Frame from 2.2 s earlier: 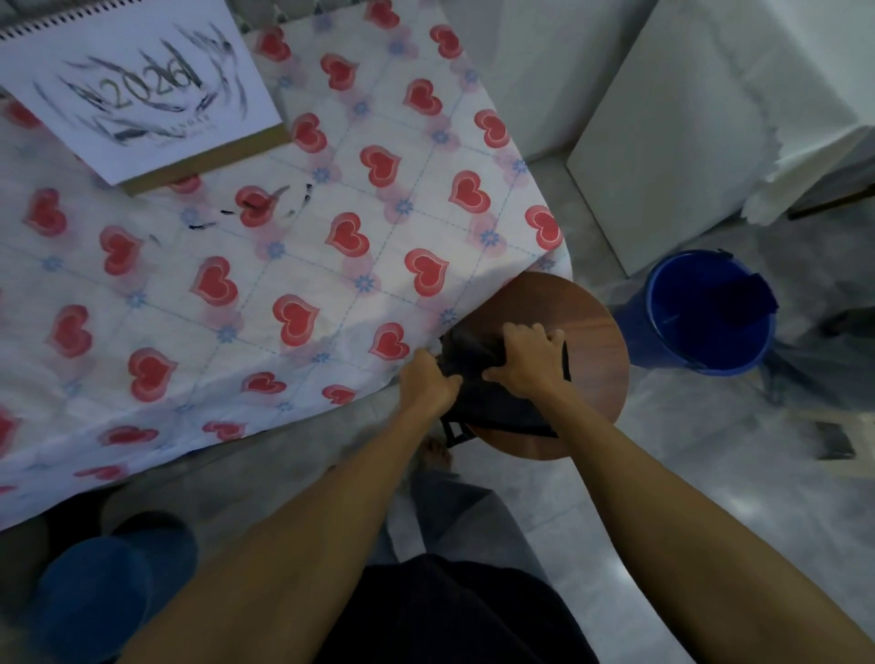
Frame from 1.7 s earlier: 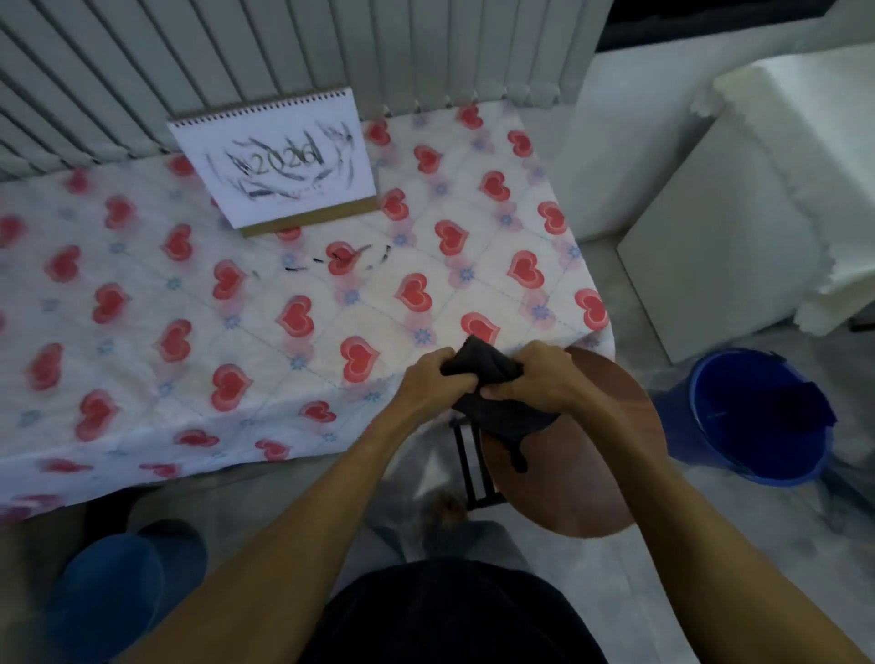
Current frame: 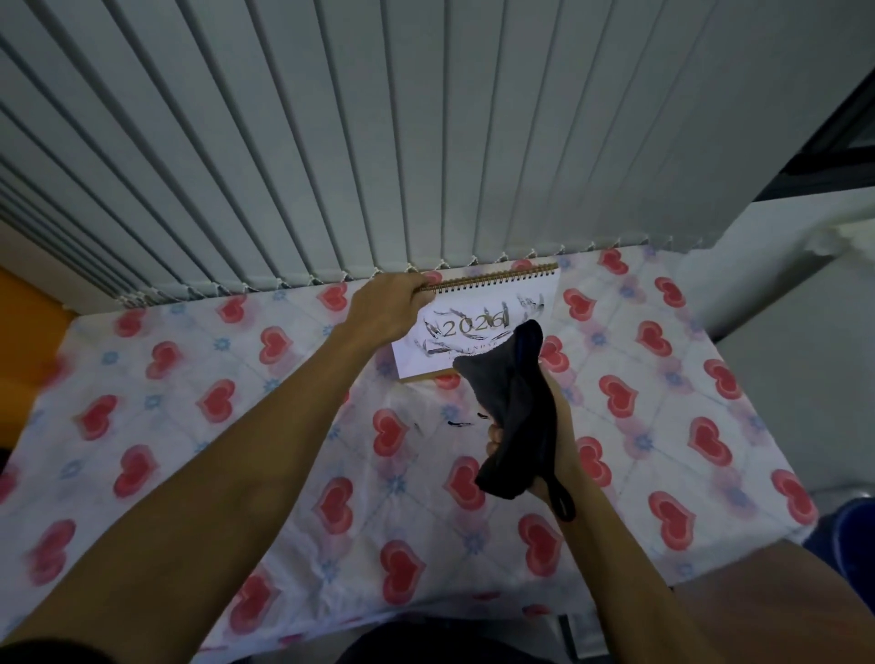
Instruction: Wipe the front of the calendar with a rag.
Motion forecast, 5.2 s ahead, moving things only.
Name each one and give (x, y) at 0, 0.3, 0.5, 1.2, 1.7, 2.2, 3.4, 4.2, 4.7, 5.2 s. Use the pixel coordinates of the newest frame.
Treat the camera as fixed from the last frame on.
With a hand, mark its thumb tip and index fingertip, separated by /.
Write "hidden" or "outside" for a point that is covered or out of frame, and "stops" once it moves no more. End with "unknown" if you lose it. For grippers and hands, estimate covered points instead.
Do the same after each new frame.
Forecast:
dark rag with loop: hidden (512, 387) (508, 373) (466, 383) (455, 387) (445, 398) (454, 397) (434, 399) (445, 401) (458, 397)
left hand: (431, 289)/(434, 280) (426, 296)/(425, 294) (451, 304)/(440, 295) (454, 303)/(453, 336) (455, 307)/(458, 333) (455, 306)/(452, 310) (456, 304)/(449, 312) (453, 302)/(448, 309) (454, 303)/(447, 309) (457, 305)/(454, 311)

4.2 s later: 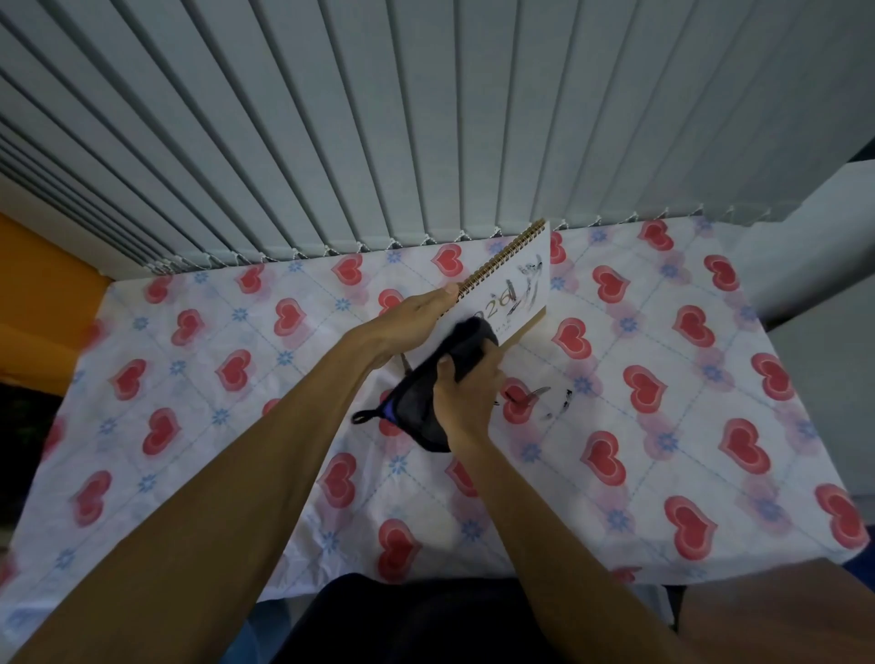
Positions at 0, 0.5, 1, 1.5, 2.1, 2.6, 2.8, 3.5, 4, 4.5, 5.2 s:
dark rag with loop: (436, 385) (449, 387) (464, 382) (472, 341) (486, 354) (501, 344) (491, 310) (515, 330) (512, 329) (509, 302) (516, 315)
left hand: (456, 286)/(455, 290) (456, 286)/(454, 290) (460, 289)/(461, 293) (485, 256)/(477, 263) (489, 262)/(495, 253) stops
right hand: (445, 357)/(478, 339) (463, 356)/(486, 348) (481, 353)/(503, 344) (491, 309)/(510, 290) (509, 329)/(528, 312) (523, 319)/(531, 311) (513, 278)/(516, 270) (538, 302)/(550, 298) (533, 306)/(546, 294) (535, 272)/(543, 260) (543, 284)/(546, 286)

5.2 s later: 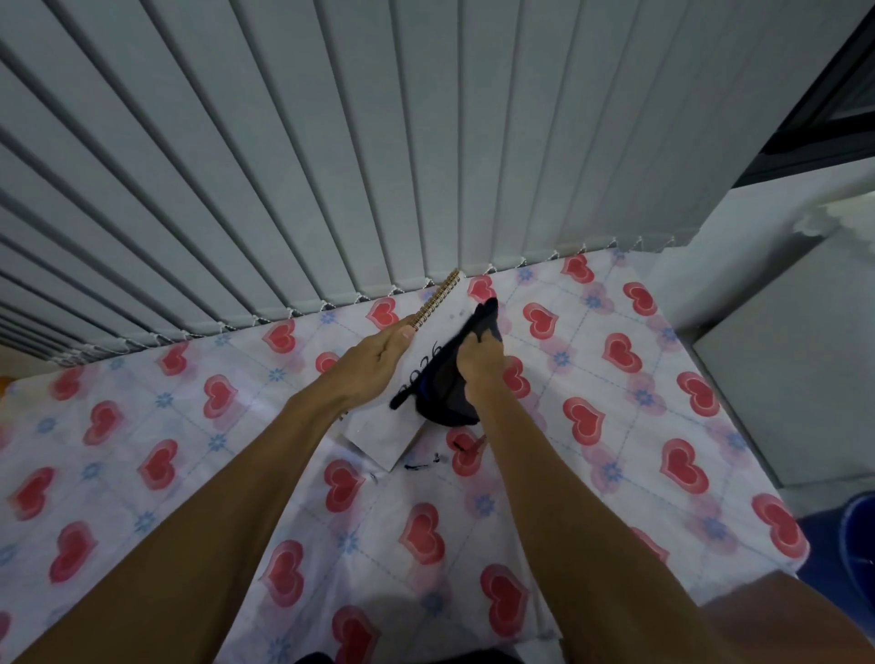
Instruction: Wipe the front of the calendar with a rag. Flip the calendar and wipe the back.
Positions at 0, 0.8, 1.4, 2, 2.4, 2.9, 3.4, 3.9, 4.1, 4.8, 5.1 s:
dark rag with loop: (453, 367) (424, 361) (412, 407) (415, 415) (419, 419) (399, 439) (445, 413) (516, 388) (496, 387) (395, 428) (360, 436)
2026 spiral desk calendar: (412, 371) (406, 370) (412, 367) (413, 372) (414, 369) (410, 373) (410, 375) (377, 391) (376, 397) (347, 405) (322, 396)
left hand: (410, 327)/(419, 313) (410, 326)/(427, 324) (409, 326)/(418, 315) (409, 325)/(415, 316) (407, 327)/(417, 315) (405, 327)/(416, 317) (419, 347)/(416, 319) (374, 353)/(399, 336) (343, 360)/(372, 313) (310, 340)/(296, 329) (269, 347)/(274, 344)
right hand: (473, 334)/(478, 334) (439, 332)/(459, 316) (424, 376)/(442, 359) (432, 387)/(454, 372) (439, 389)/(465, 380) (415, 412)/(436, 394) (454, 386)/(459, 389) (518, 352)/(502, 357) (495, 347)/(478, 354) (393, 372)/(381, 417) (340, 385)/(337, 422)

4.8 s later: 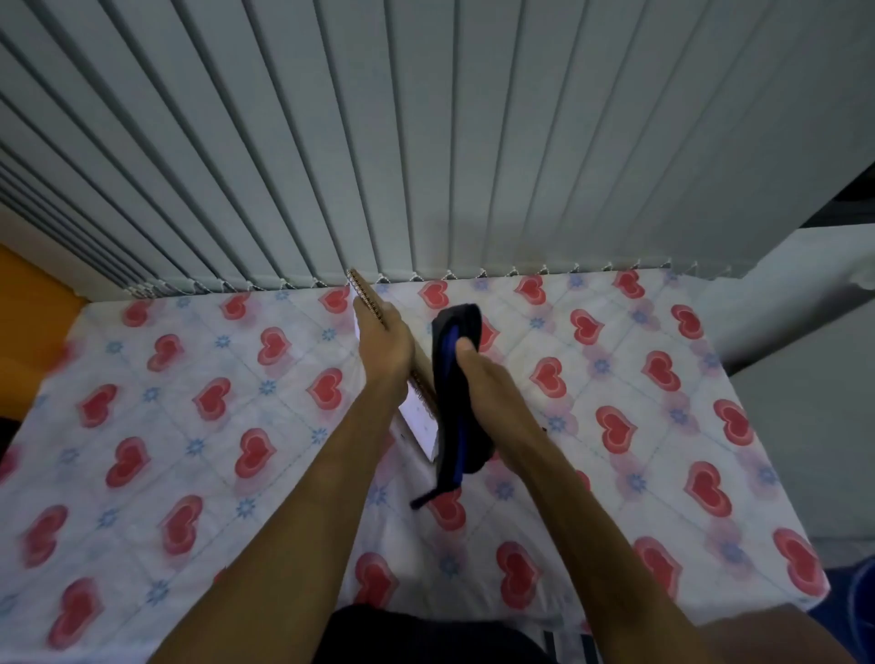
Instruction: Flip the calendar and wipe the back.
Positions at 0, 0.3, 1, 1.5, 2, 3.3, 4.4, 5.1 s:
dark rag with loop: (457, 394) (418, 398) (434, 394) (426, 383) (407, 346) (427, 359) (447, 411) (411, 422)
2026 spiral desk calendar: (405, 370) (384, 358) (380, 372) (384, 366) (386, 366) (391, 359) (391, 358) (372, 356)
left hand: (383, 303)/(368, 292) (348, 303)/(344, 303) (326, 314)/(331, 311) (339, 306)/(339, 301) (341, 308)/(333, 297) (353, 303)/(349, 291) (357, 309)/(347, 288) (338, 314)/(333, 304)
right hand: (464, 342)/(443, 383) (407, 349)/(399, 381) (418, 357)/(418, 364) (410, 343)/(410, 353) (394, 311)/(394, 328) (415, 323)/(413, 333) (429, 366)/(426, 378) (389, 363)/(381, 355)

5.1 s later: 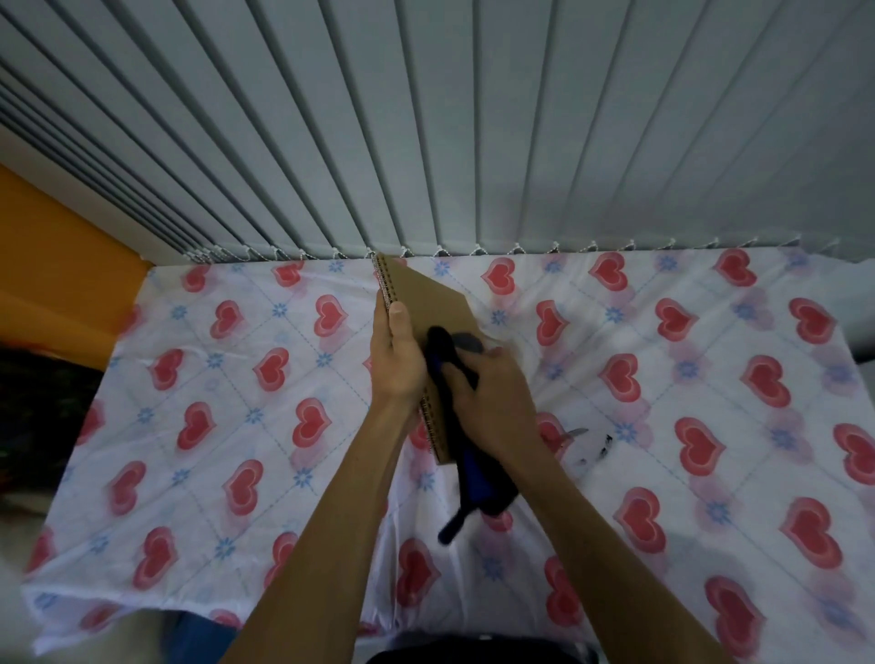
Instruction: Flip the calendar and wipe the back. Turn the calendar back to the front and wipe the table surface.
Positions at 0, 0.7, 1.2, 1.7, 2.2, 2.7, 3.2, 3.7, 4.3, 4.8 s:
dark rag with loop: (470, 427) (476, 433) (562, 461) (585, 451) (615, 412) (567, 398) (537, 364) (519, 363) (537, 358) (537, 389)
2026 spiral desk calendar: (429, 349) (439, 350) (473, 374) (474, 374) (452, 388) (460, 397) (466, 394) stops
left hand: (394, 302)/(388, 287) (408, 299)/(395, 282) (458, 278)/(416, 271) (462, 346)/(475, 324) (466, 332)/(460, 315) (467, 323)/(465, 309) (467, 327)/(466, 315) (465, 323)/(463, 308) (465, 325)/(462, 320) (448, 310)/(453, 330)
right hand: (448, 360)/(439, 347) (470, 371)/(466, 381) (562, 411)/(547, 422) (586, 409)/(568, 401) (635, 378)/(629, 371) (576, 332)/(593, 337) (527, 322)/(550, 313) (510, 318)/(532, 315) (538, 312)/(562, 314) (550, 342)/(559, 352)

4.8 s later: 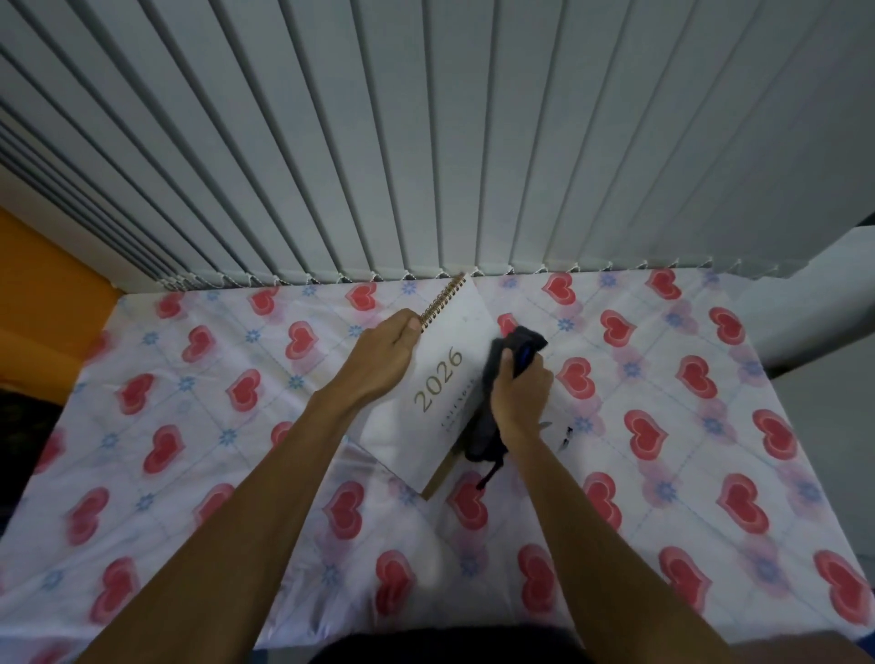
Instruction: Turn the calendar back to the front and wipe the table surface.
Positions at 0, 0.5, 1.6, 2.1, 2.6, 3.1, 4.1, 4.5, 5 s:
dark rag with loop: (498, 393) (467, 411) (528, 473) (514, 457) (514, 450) (499, 459) (487, 470) (560, 463) (511, 474)
2026 spiral desk calendar: (433, 386) (432, 385) (496, 324) (481, 329) stops
left hand: (414, 317)/(420, 336) (417, 319)/(416, 341) (515, 297)/(530, 268) (426, 328)/(433, 305) (434, 444)/(423, 415) (427, 447)/(413, 415) stops
right hand: (506, 349)/(516, 359) (473, 364)/(497, 364) (530, 417)/(520, 420) (502, 401)/(497, 404) (464, 435)/(470, 405) (459, 451)/(462, 417) (460, 454)/(456, 431) (553, 448)/(544, 412) (500, 438)/(494, 421)

